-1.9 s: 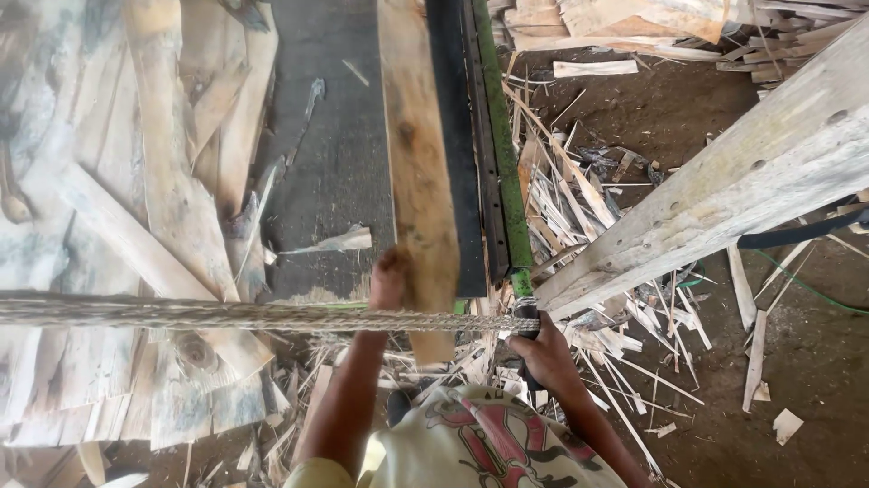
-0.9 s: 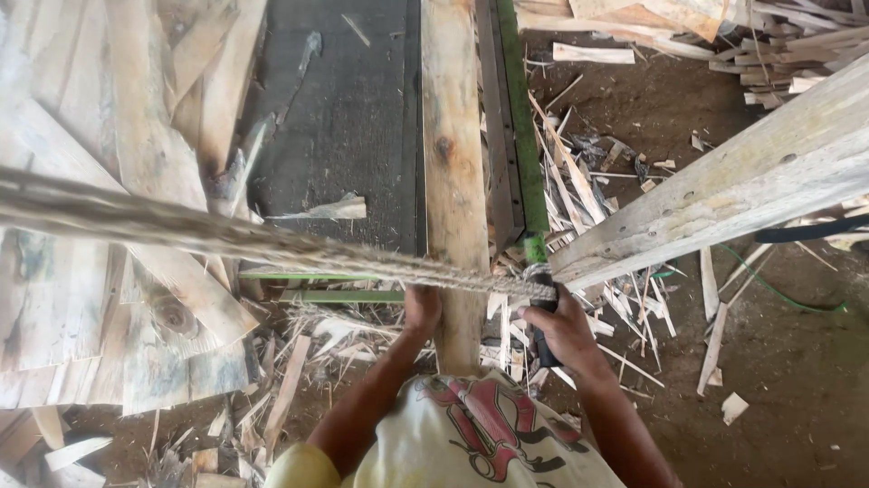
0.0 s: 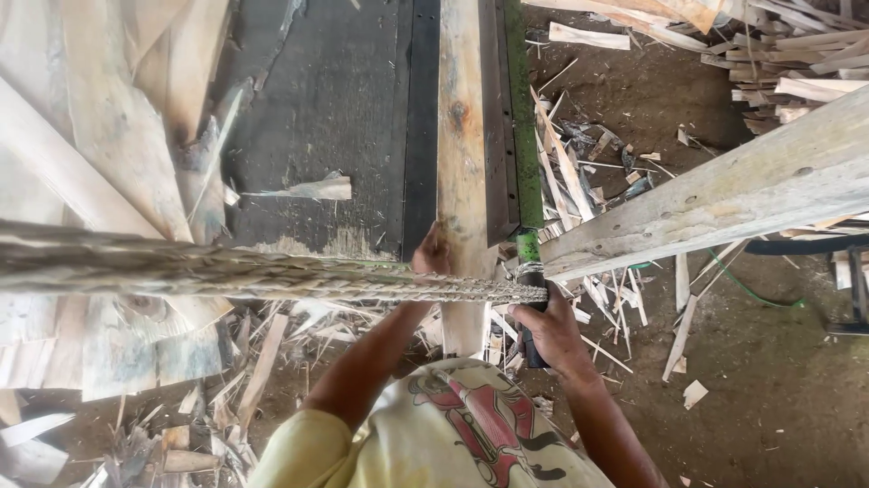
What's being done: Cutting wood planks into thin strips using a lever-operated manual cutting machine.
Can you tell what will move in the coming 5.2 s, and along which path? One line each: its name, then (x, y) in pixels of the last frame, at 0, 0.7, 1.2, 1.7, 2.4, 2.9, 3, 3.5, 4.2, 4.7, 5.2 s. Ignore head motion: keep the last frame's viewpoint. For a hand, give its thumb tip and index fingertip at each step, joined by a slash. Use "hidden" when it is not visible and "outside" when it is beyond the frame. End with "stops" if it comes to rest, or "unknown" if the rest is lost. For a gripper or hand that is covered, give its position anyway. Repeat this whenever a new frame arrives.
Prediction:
knotty wooden plank: (463, 156) (464, 158) (453, 159) (446, 152) (464, 138) (460, 159) (458, 154) (445, 141) (443, 134) (386, 119) (333, 183)
green cutter lever with blade: (519, 142) (514, 141) (479, 150) (475, 151) (500, 149) (499, 161) (505, 166) (522, 156) (524, 147) stops
left hand: (442, 247)/(436, 221) (451, 250)/(443, 223) (451, 246)/(444, 221) (444, 227)/(438, 205) (455, 205)/(446, 207) (447, 222)/(437, 204) (446, 218)/(437, 196) (426, 219)/(424, 213) (433, 211)/(438, 212) (365, 186)/(368, 179) (257, 294)/(255, 278)
right hand: (511, 306)/(518, 285) (515, 313)/(523, 295) (502, 306)/(509, 290) (504, 297)/(510, 279) (495, 307)/(503, 298) (514, 311)/(519, 294) (517, 314)/(518, 309) (507, 312)/(514, 303) (425, 316)/(425, 316) (441, 323)/(433, 329) (390, 286)/(387, 272)

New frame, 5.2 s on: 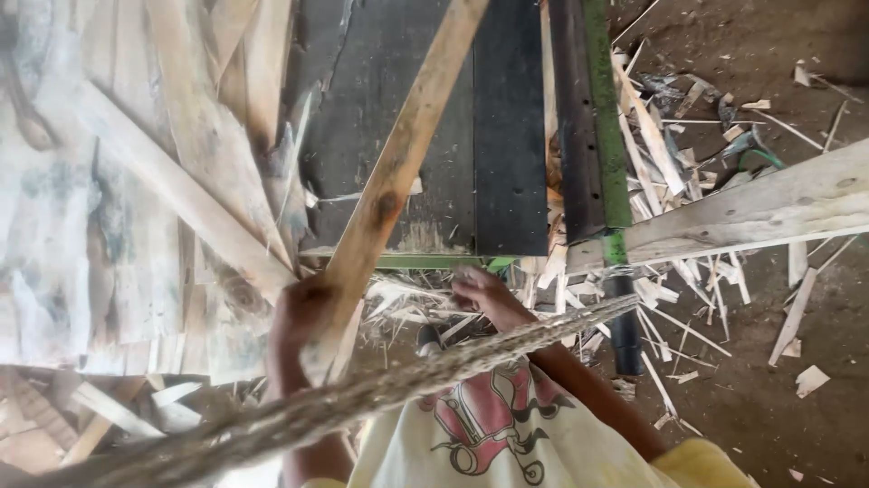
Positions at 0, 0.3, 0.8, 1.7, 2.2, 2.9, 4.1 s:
knotty wooden plank: (394, 183) (372, 250) (339, 245) (336, 157) (323, 148) (424, 130) (459, 128)
green cutter lever with blade: (602, 142) (602, 142) (602, 142) (613, 157) (602, 152) (606, 135) (588, 147)
left hand: (331, 295)/(329, 280) (258, 364)/(256, 342) (328, 257)/(319, 248) (321, 156)/(316, 162) (306, 153)/(298, 148) (394, 186)/(384, 174) (433, 307)/(421, 298)
right hand: (456, 283)/(451, 268) (414, 214)/(410, 218) (407, 245)/(400, 246) (595, 297)/(606, 273) (583, 316)/(594, 300) (584, 308)/(591, 290) (605, 306)/(595, 295)

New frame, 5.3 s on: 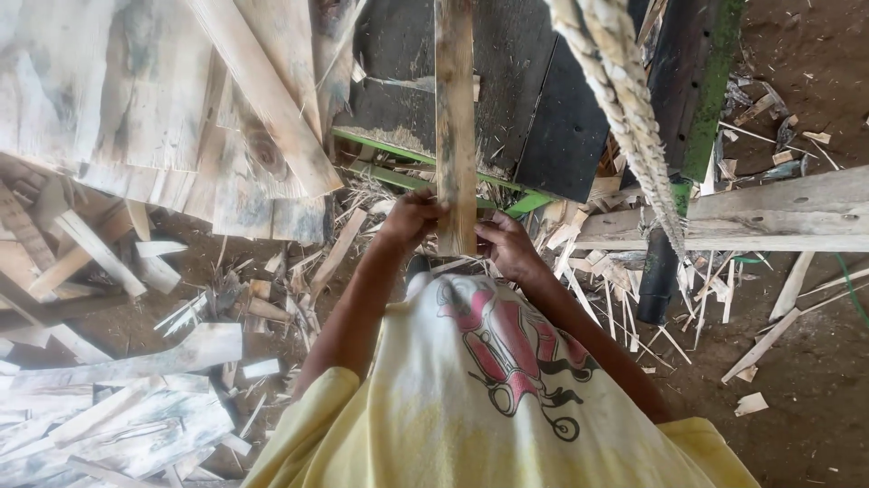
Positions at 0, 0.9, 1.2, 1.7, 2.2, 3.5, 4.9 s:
knotty wooden plank: (455, 115) (498, 104) (521, 102) (511, 109) (510, 107) (559, 130) (598, 74)
green cutter lever with blade: (695, 102) (695, 102) (695, 102) (695, 102) (695, 102) (695, 102) (672, 92)
left hand: (445, 202)/(450, 196) (478, 139)/(477, 129) (508, 200)/(508, 197) (502, 210)/(501, 204) (481, 223)/(491, 199) (521, 208)/(521, 181) (551, 162)/(559, 124)
right hand: (476, 225)/(471, 215) (502, 242)/(500, 221) (519, 238)/(521, 218) (513, 248)/(520, 229) (512, 247)/(514, 233) (529, 266)/(524, 254) (596, 269)/(617, 248)

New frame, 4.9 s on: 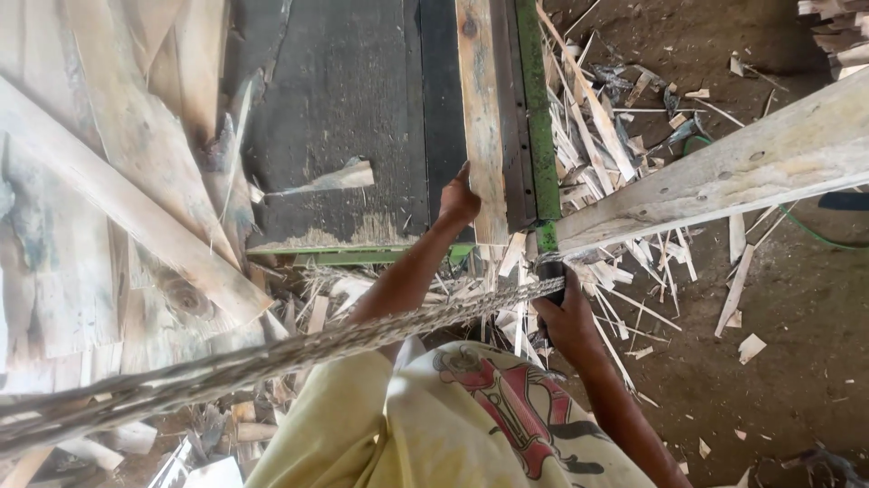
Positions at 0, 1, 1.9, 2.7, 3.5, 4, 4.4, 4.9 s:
knotty wooden plank: (481, 108) (486, 124) (468, 141) (444, 162) (421, 142) (402, 155) (413, 162) (389, 121)
green cutter lever with blade: (534, 129) (543, 120) (558, 149) (547, 174) stops
left hand: (470, 199)/(464, 161) (470, 190)/(465, 152) (460, 232)/(447, 201) (432, 250)/(445, 246) (409, 213)/(409, 201) (398, 224)/(395, 179) (405, 209)/(399, 173) (323, 245)/(321, 230)
right hand: (535, 298)/(549, 269) (542, 293)/(554, 266) (534, 304)/(552, 280) (452, 300)/(458, 281) (441, 314)/(440, 319) (447, 313)/(442, 295) (458, 300)/(453, 293) (426, 246)/(435, 206)

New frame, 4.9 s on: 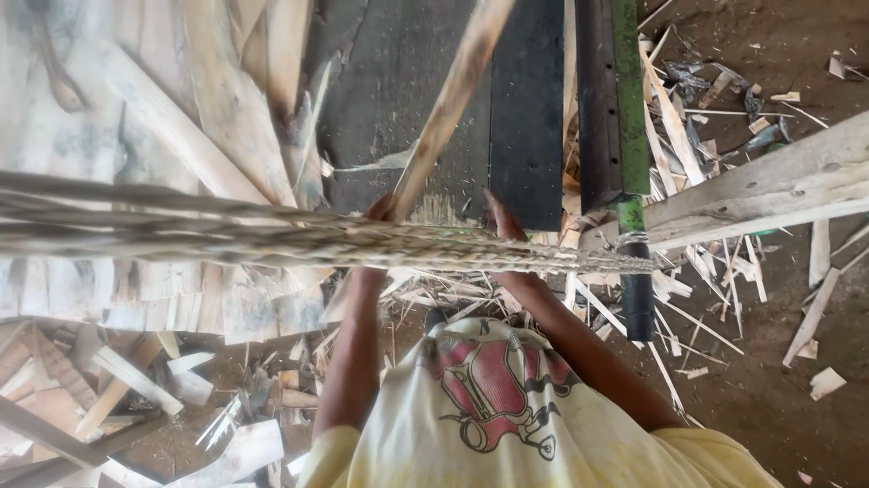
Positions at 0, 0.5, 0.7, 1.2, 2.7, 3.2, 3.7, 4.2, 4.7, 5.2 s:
knotty wooden plank: (448, 108) (360, 184) (272, 204) (366, 24) (534, 80) (541, 107) (533, 119) (496, 125) (498, 150) (468, 177)
green cutter lever with blade: (622, 115) (622, 115) (622, 115) (622, 115) (610, 78) (606, 85) (578, 113) (586, 104) (580, 135) (580, 135)
left hand: (377, 224)/(375, 211) (159, 295)/(188, 278) (142, 281)/(43, 320) (417, 224)/(417, 219) (513, 199)/(512, 163) (522, 197)/(519, 160) (519, 198)/(512, 161) (479, 229)/(487, 229) (481, 211)/(489, 214) (470, 178)/(463, 162)
right hand: (475, 232)/(488, 193) (425, 139)/(433, 116) (364, 163)/(372, 157) (433, 142)/(435, 122) (577, 286)/(590, 259) (596, 289)/(613, 258) (579, 299)/(589, 280) (576, 289)/(593, 270) (516, 298)/(516, 275) (508, 300)/(506, 287)

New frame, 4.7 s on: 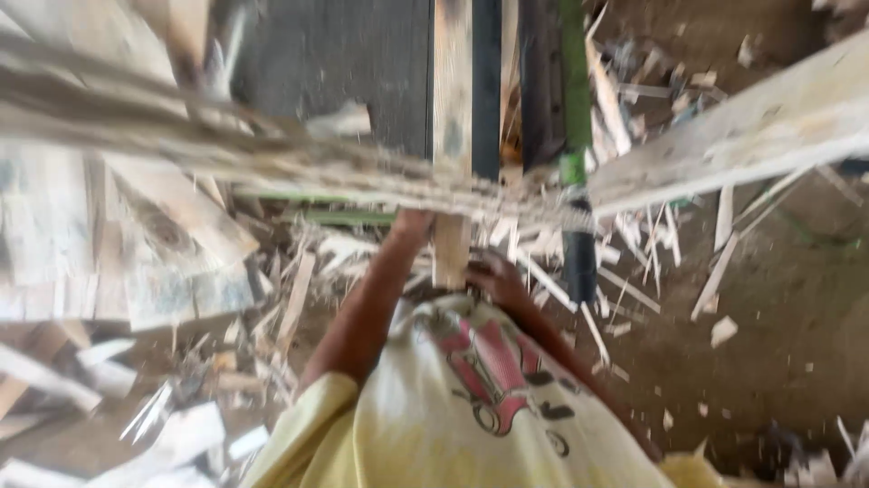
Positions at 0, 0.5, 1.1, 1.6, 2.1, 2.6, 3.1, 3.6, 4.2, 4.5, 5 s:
knotty wooden plank: (452, 122) (421, 148) (228, 167) (209, 156) (117, 172) (77, 156) (83, 198) (72, 208) outside outside hidden
pale smooth wood strip: (170, 197) (170, 197) (170, 197) (170, 197) (170, 197) (170, 197) (44, 228) (96, 244) outside hidden hidden
left hand: (434, 185)/(442, 189) (423, 148)/(415, 131) (304, 223)/(301, 208) (272, 222)/(277, 220) (200, 204)/(166, 211) (250, 242)/(196, 216) (258, 273)/(245, 251) (221, 241)/(219, 240) (25, 294)/(44, 291) outside (204, 275)/(193, 248)
right hand: (467, 272)/(468, 250) (459, 274)/(458, 262) (358, 308)/(335, 280) (360, 290)/(350, 279) (321, 272)/(312, 259) (382, 282)/(381, 271) (279, 259)/(276, 243) (357, 285)/(340, 256) (229, 294)/(207, 271) outside (293, 344)/(294, 337)

